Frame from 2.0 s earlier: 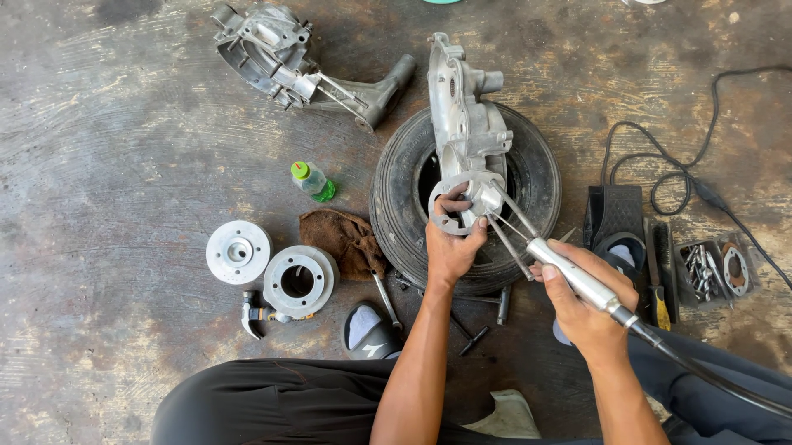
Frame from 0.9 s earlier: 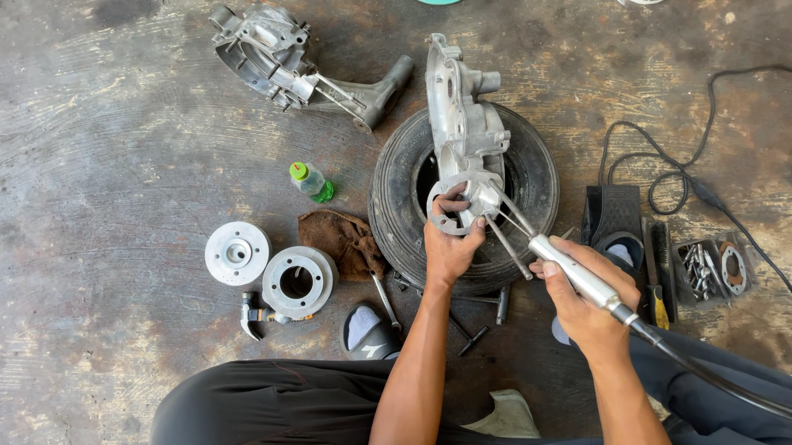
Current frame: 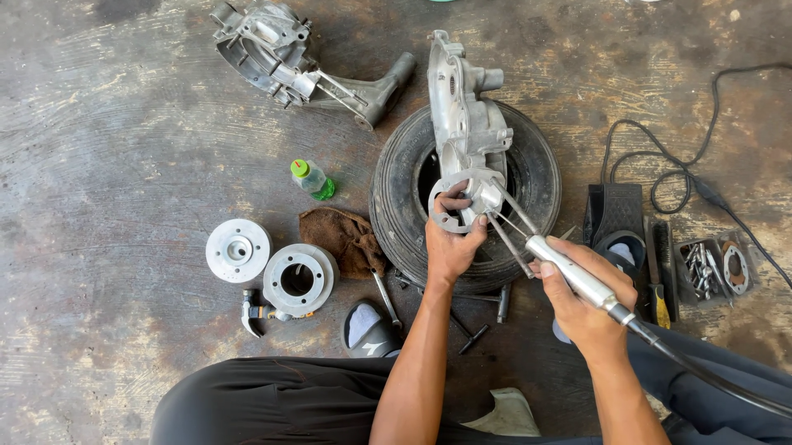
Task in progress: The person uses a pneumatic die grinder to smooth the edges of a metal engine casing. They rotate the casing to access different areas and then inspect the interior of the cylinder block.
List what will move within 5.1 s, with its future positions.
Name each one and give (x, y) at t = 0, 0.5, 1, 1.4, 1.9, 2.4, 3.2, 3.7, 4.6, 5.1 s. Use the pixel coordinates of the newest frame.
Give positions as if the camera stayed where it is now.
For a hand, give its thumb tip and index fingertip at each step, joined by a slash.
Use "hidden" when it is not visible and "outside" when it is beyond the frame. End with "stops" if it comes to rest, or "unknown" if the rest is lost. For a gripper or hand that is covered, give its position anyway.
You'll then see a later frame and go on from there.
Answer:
silver die grinder with black hose: (574, 274) (570, 273) (571, 273) (571, 273) (587, 275) (597, 272) (597, 283) (600, 280) (599, 257) (621, 247)
aluminium engine casing with long studs and gasket: (467, 130) (467, 130) (466, 130) (466, 129) (468, 130) (465, 131) (465, 129) (461, 125) (463, 110) (466, 114)
left hand: (486, 215)/(467, 205) (486, 215)/(467, 205) (485, 215)/(467, 206) (486, 215)/(466, 206) (486, 216)/(468, 206) (485, 221)/(466, 208) (486, 220)/(463, 210) (483, 217)/(459, 208) (481, 192)/(460, 182) (482, 191)/(462, 178)
right hand: (538, 262)/(543, 243) (534, 260)/(542, 241) (535, 259)/(542, 240) (534, 260)/(541, 241) (556, 261)/(560, 241) (566, 263)/(577, 235) (572, 275)/(579, 249) (573, 270)/(580, 245) (574, 249)/(580, 224) (609, 236)/(617, 205)

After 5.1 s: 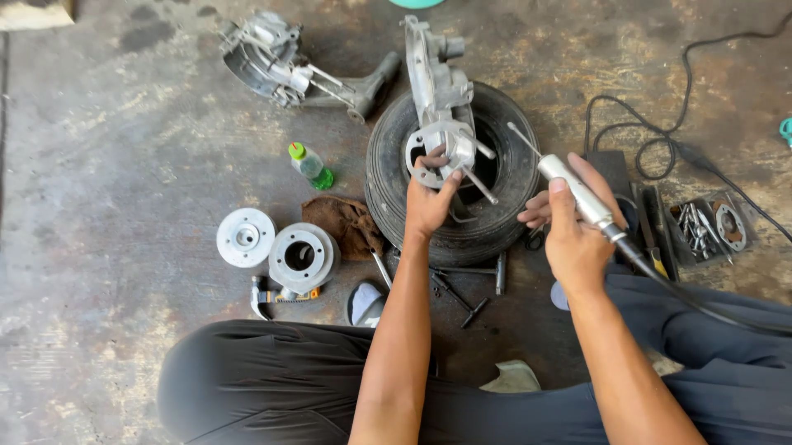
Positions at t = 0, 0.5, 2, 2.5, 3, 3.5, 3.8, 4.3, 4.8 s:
silver die grinder with black hose: (577, 194) (535, 192) (524, 194) (527, 200) (576, 178) (590, 194) (601, 198) (616, 189) (596, 188)
aluminium engine casing with long studs and gasket: (441, 105) (455, 115) (463, 105) (446, 114) (478, 132) (482, 134) (492, 148) (484, 148) (492, 145)
left hand: (461, 171)/(446, 165) (449, 193)/(451, 170) (452, 133)/(463, 104) (451, 80)/(412, 96) (421, 87)/(407, 116) (404, 126)/(408, 145) (417, 139)/(422, 156) (418, 132)/(420, 151) (426, 120)/(422, 140)
right hand: (562, 184)/(569, 158) (519, 185)/(524, 168) (488, 196)/(517, 167) (490, 203)/(519, 173) (545, 178)/(572, 145) (564, 187)/(580, 165) (575, 188)/(594, 166) (588, 181)/(606, 155) (567, 182)/(587, 159)

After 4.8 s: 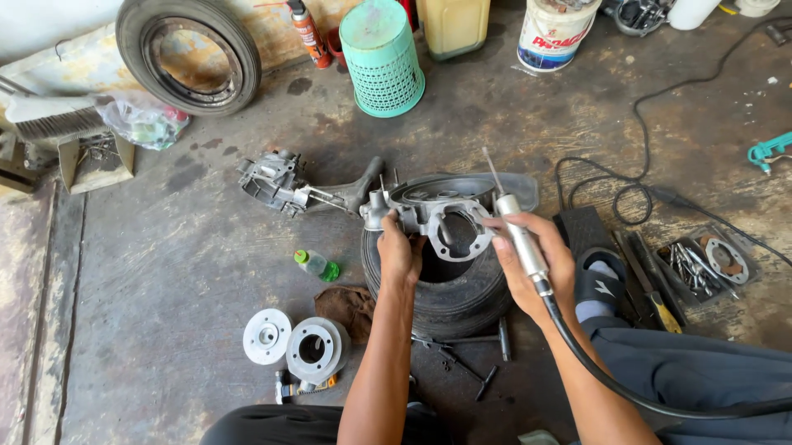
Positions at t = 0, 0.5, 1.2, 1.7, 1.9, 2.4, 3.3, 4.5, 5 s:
silver die grinder with black hose: (522, 237) (523, 250) (515, 254) (528, 233) (515, 231) (520, 234) (499, 269) (540, 321) (549, 330)
aluminium engine casing with long studs and gasket: (444, 213) (446, 211) (459, 197) (454, 200) (466, 196) (460, 200) (447, 211) (447, 205) (448, 202)
left hand: (392, 200)/(401, 213) (393, 212)/(367, 230) (401, 223)/(420, 210) (436, 244)/(427, 220) (441, 248)/(436, 229) (454, 256)/(443, 241) (451, 271)/(440, 250) (464, 266)/(450, 254) (467, 270)/(453, 257)
right hand: (497, 237)/(508, 215) (500, 245)/(510, 227) (489, 252)/(496, 233) (500, 229)/(512, 207) (485, 234)/(499, 207) (491, 235)/(498, 212) (473, 283)/(480, 253) (520, 317)/(525, 285) (520, 319)/(537, 296)

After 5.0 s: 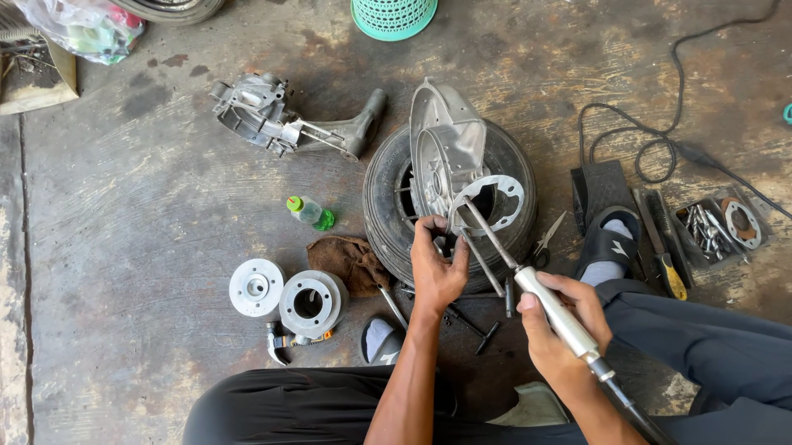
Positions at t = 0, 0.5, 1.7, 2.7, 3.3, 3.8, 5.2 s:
silver die grinder with black hose: (558, 314) (549, 306) (543, 289) (550, 287) (549, 286) (546, 287) (539, 284)
left hand: (464, 240)/(449, 225) (470, 242)/(454, 229) (466, 226)/(455, 221) (482, 233)/(466, 224) stops
right hand: (526, 300)/(548, 277) (517, 296)/(532, 264) (512, 282)/(527, 248) (516, 278)/(531, 254) (515, 277)/(526, 253) (514, 280)/(523, 256) (508, 279)/(517, 249)

